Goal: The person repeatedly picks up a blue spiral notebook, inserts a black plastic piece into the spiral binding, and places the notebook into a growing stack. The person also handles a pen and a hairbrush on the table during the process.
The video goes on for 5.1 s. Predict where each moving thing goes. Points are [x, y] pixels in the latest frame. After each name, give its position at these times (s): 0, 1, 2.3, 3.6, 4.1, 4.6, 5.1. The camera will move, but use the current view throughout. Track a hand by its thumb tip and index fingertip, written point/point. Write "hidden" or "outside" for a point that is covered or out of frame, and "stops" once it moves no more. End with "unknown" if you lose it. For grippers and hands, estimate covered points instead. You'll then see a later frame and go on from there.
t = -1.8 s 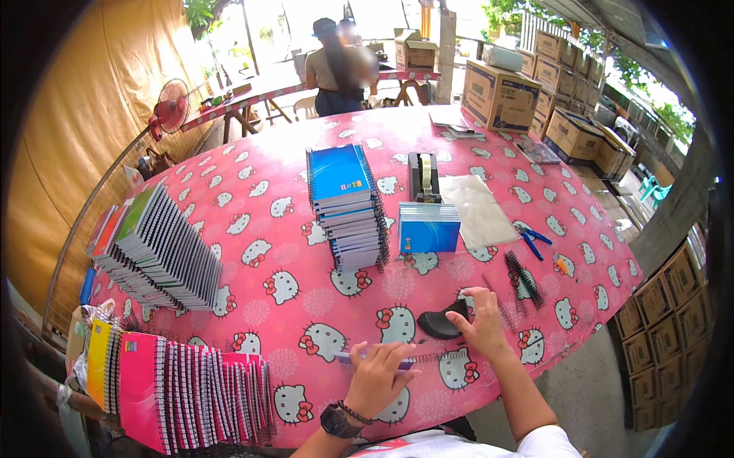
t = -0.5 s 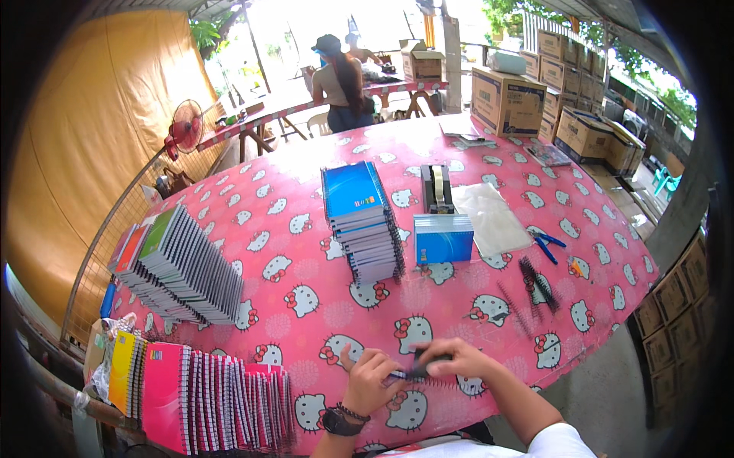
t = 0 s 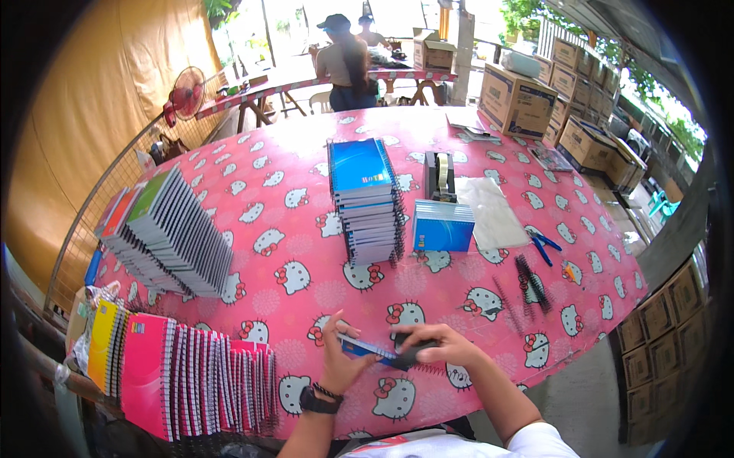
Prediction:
blue spiral notebook: [369, 350] [393, 361] [405, 343] [363, 160] stops
blue spiral notebook: hidden hidden hidden hidden [450, 208] [382, 359] [392, 361]
black curved plastic tool: [413, 350] [402, 331] hidden [427, 322] stops
black spiral coil: [411, 364] [394, 355] [396, 328] [335, 163] stops
left hand: [381, 356]/[346, 318] [392, 363]/[372, 340] [402, 330]/[388, 319] [347, 299]/[329, 282] [380, 309]/[358, 285] [374, 370]/[363, 348] [393, 370]/[408, 359]
right hand: [419, 360]/[403, 351] [397, 341]/[396, 332] [402, 332]/[406, 319] [428, 185]/[434, 174] [456, 219]/[461, 208] [402, 350]/[403, 341] [500, 281]/[501, 275]

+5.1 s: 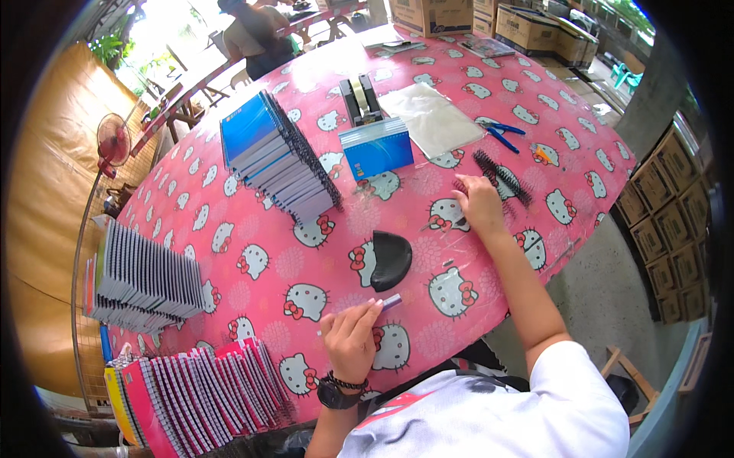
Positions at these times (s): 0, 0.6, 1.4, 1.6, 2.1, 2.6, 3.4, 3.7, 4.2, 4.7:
blue spiral notebook: [365, 314] [363, 311] [362, 314] [355, 319] [362, 319] [368, 322] [359, 325] [360, 317] [374, 321] [381, 320]
black curved plastic tool: [390, 260] [390, 260] [390, 260] [390, 260] [384, 264] [409, 293] [398, 303] [389, 310] [370, 313] [364, 289]
black spiral coil: [468, 190] [413, 281] [413, 294] [415, 303] [423, 318] [428, 324] [419, 322] [396, 318] [378, 317] [382, 315]
left hand: [370, 321]/[379, 306] [370, 311]/[375, 301] [395, 312]/[391, 298] [404, 312]/[394, 302] [406, 316]/[397, 310] [391, 326]/[374, 320] [373, 323]/[315, 293] [374, 323]/[351, 309] [373, 323]/[351, 316] [376, 324]/[355, 314]
right hand: [458, 188]/[457, 181] [413, 291]/[401, 280] [415, 297]/[398, 278] [413, 300]/[395, 281] [392, 287]/[380, 255] [417, 308]/[405, 298] [417, 300]/[396, 302] [402, 306]/[382, 303] [382, 323]/[370, 307] [367, 305]/[366, 282]

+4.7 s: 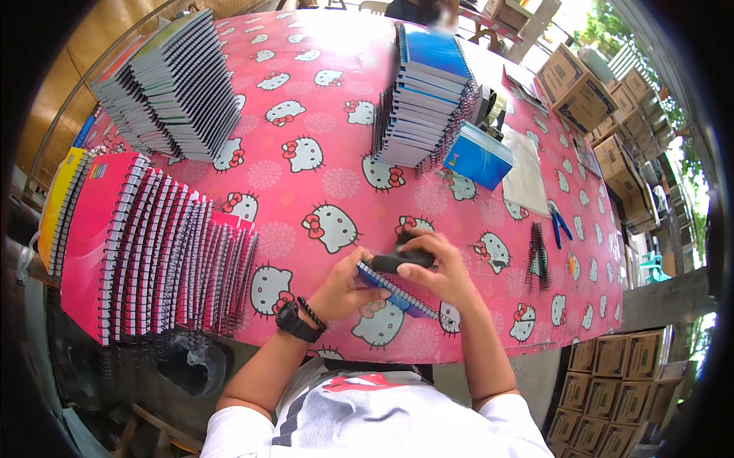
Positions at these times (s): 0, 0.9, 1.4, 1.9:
blue spiral notebook: [393, 293] [418, 281] [415, 280] [456, 230]
black curved plastic tool: [404, 256] [448, 235] stops
black spiral coil: [398, 290] [433, 274] [423, 270] [463, 223]
left hand: [385, 293]/[374, 272] [417, 278]/[411, 259] [417, 277]/[407, 261] [429, 228]/[449, 197]
right hand: [398, 273]/[405, 252] [414, 277]/[431, 260] [416, 281]/[428, 264] [460, 250]/[470, 215]

